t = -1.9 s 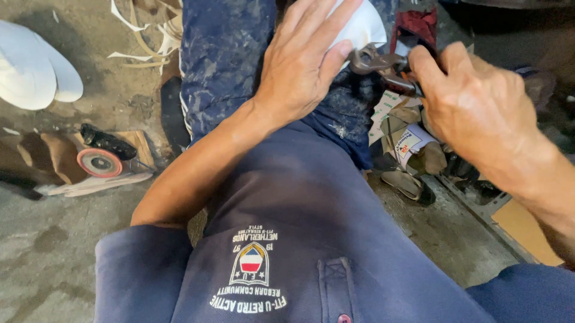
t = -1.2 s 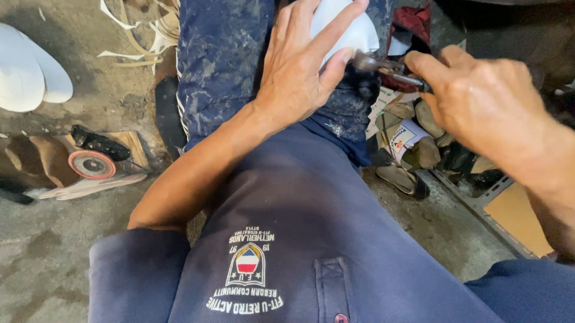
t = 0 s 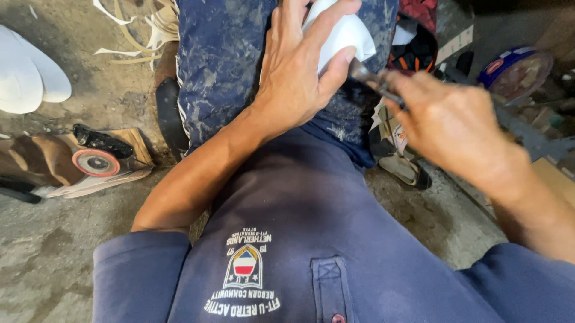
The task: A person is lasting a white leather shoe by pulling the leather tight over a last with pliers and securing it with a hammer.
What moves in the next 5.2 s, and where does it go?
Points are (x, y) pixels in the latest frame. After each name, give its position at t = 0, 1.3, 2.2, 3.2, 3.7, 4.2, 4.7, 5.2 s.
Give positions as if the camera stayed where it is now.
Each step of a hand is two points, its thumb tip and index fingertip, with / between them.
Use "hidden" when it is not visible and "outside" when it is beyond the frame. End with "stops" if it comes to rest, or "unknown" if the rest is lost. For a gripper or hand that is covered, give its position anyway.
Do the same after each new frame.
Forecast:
white leather shoe on a last: (340, 40) (338, 41) (340, 38) (317, 56) (325, 50) (311, 45) (308, 49) (310, 61)
metal lasting pliers: (379, 84) (372, 90) (371, 88) (354, 90) (342, 123) stops
cobbler's hammer with wooden handle: hidden hidden hidden hidden hidden outside outside (424, 71)
left hand: (344, 54)/(352, 7) (348, 51)/outside (351, 51)/(353, 5) (342, 45)/(343, 9) (351, 45)/outside (346, 43)/outside (346, 42)/outside (339, 39)/outside
right hand: (388, 103)/(388, 73) (381, 112)/(384, 94) (377, 112)/(380, 94) (348, 106)/(333, 112) unknown

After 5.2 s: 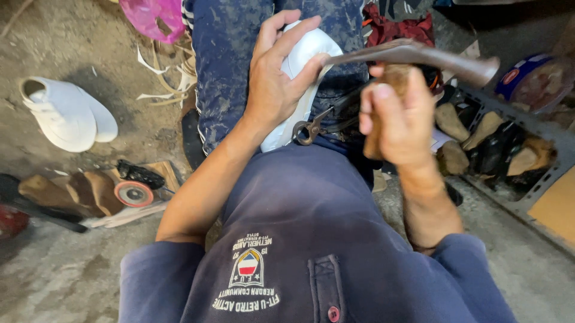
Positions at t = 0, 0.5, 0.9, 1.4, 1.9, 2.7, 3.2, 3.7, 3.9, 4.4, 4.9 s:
white leather shoe on a last: (301, 76) (303, 88) (300, 79) (293, 80) (292, 77) (289, 72) (292, 67) (293, 67) (290, 66) (290, 65) (293, 59)
cobbler's hammer with wooden handle: (397, 70) (363, 87) (397, 74) (361, 80) (356, 69) (369, 104) (460, 89) (427, 91) (408, 79) (397, 67) (466, 64)
left hand: (323, 55)/(316, 21) (320, 62)/(313, 24) (323, 55)/(312, 17) (319, 53)/(310, 16) (319, 48)/(313, 11) (353, 41)/outside (320, 86)/(302, 23) (318, 87)/(303, 28) (318, 85)/(300, 25) (319, 87)/(300, 18) (319, 78)/(300, 14)
right hand: (379, 85)/(375, 76) (339, 100)/(349, 82) (368, 89)/(370, 74) (337, 91)/(342, 65) (334, 83)/(343, 64) (356, 116)/(358, 87) (433, 102)/(434, 82) (399, 85)/(395, 71) (381, 100)/(377, 108) (376, 75)/(394, 67) (423, 79)/(423, 36)

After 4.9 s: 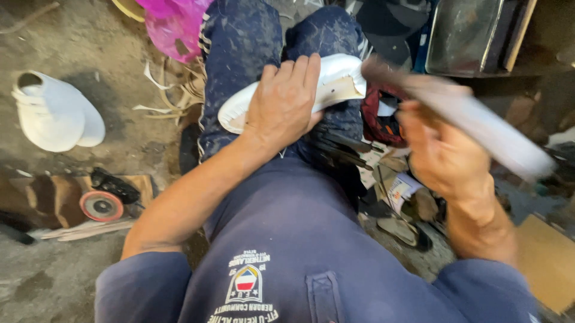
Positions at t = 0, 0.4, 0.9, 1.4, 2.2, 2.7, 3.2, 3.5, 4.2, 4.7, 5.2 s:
white leather shoe on a last: (301, 90) (299, 98) (298, 93) (298, 95) (316, 75) (319, 79) (319, 86) (322, 86) (342, 65) (342, 69) (291, 104)
cobbler's hammer with wooden handle: (445, 108) (471, 119) (386, 98) (475, 117) (434, 105) (405, 100) (393, 111) (414, 88) (432, 55) (428, 43) hidden
left hand: (321, 110)/(314, 54) (322, 112)/(314, 62) (319, 114)/(315, 53) (319, 116)/(312, 62) (354, 85)/(324, 46) (350, 84)/(332, 51) (354, 90)/(336, 37) (365, 87)/(341, 33) (363, 80)/(333, 15) (357, 72)/(329, 23) (286, 73)/(305, 65)
right hand: (412, 115)/(413, 84) (437, 128)/(457, 102) (367, 101)/(377, 106) (441, 129)/(409, 144) (417, 112)/(426, 96) (382, 106)/(391, 92) (388, 108)/(395, 106) (401, 84)/(398, 79) (408, 71)/(415, 49) (410, 56)/(410, 83) (469, 134)/(448, 132)

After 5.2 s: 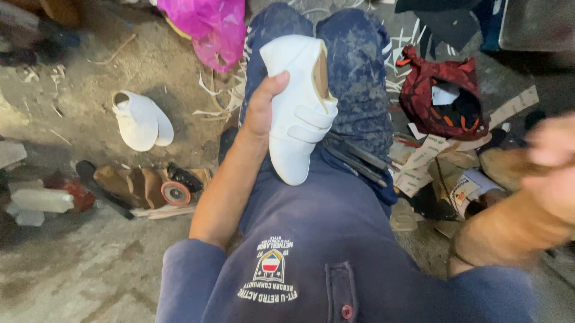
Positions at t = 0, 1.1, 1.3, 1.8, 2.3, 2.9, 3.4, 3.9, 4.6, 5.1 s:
white leather shoe on a last: (298, 103) (311, 87) (309, 100) (317, 89) (313, 115) (266, 64) (266, 81) stops
metal lasting pliers: (355, 158) (355, 158) (355, 158) (348, 155) (385, 160) (298, 127) (312, 141) (303, 127) (293, 130) (288, 115)
left hand: (287, 74)/(312, 61) (332, 51)/(325, 20) (333, 32)/(324, 19) (329, 62)/(322, 1) (326, 130)/(285, 89) (235, 22)/(258, 38) (233, 36)/(269, 67) unknown
right hand: (508, 127)/(486, 124) (390, 33)/(392, 0) (357, 128)/(365, 117) (358, 163)/(362, 145) (374, 177)/(364, 167) (297, 155)/(277, 132) (310, 165)/(303, 160) (312, 146)/(306, 136) (303, 142)/(307, 134) (301, 132)/(294, 111)

